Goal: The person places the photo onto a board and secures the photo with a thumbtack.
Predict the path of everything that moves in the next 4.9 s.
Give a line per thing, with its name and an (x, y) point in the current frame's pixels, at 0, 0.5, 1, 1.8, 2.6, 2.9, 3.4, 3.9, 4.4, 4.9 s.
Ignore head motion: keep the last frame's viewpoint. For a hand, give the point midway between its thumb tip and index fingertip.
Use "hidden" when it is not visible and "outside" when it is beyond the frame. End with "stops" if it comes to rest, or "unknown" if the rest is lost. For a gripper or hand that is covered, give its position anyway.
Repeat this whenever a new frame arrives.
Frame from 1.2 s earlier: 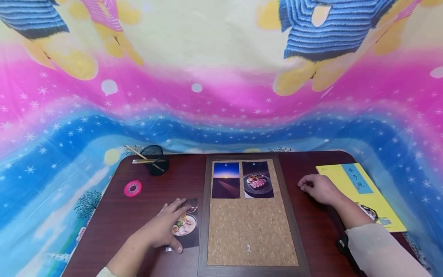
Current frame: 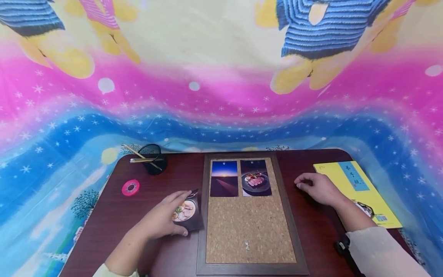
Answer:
photo of a noodle bowl: (185, 212) (199, 212) (215, 215) (233, 219) (244, 223) stops
small thumbtack: hidden hidden hidden (279, 197) (267, 199) (262, 199) (254, 198) (245, 200) stops
left hand: (192, 213) (206, 213) (219, 215) (239, 222) (251, 226) (251, 230) unknown
right hand: (300, 185) (299, 187) (293, 191) (282, 196) (271, 199) (265, 199) (256, 198) (248, 200) (245, 201) (243, 201)

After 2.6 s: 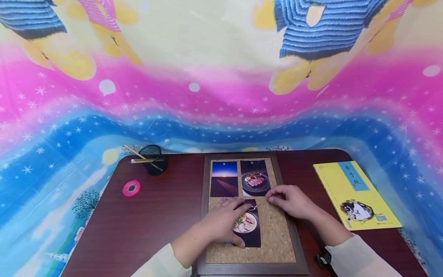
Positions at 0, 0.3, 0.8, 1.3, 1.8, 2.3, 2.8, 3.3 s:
small thumbtack: (267, 199) (261, 199) (254, 198) (244, 200) stops
right hand: (271, 199) (264, 199) (256, 198) (248, 200) stops

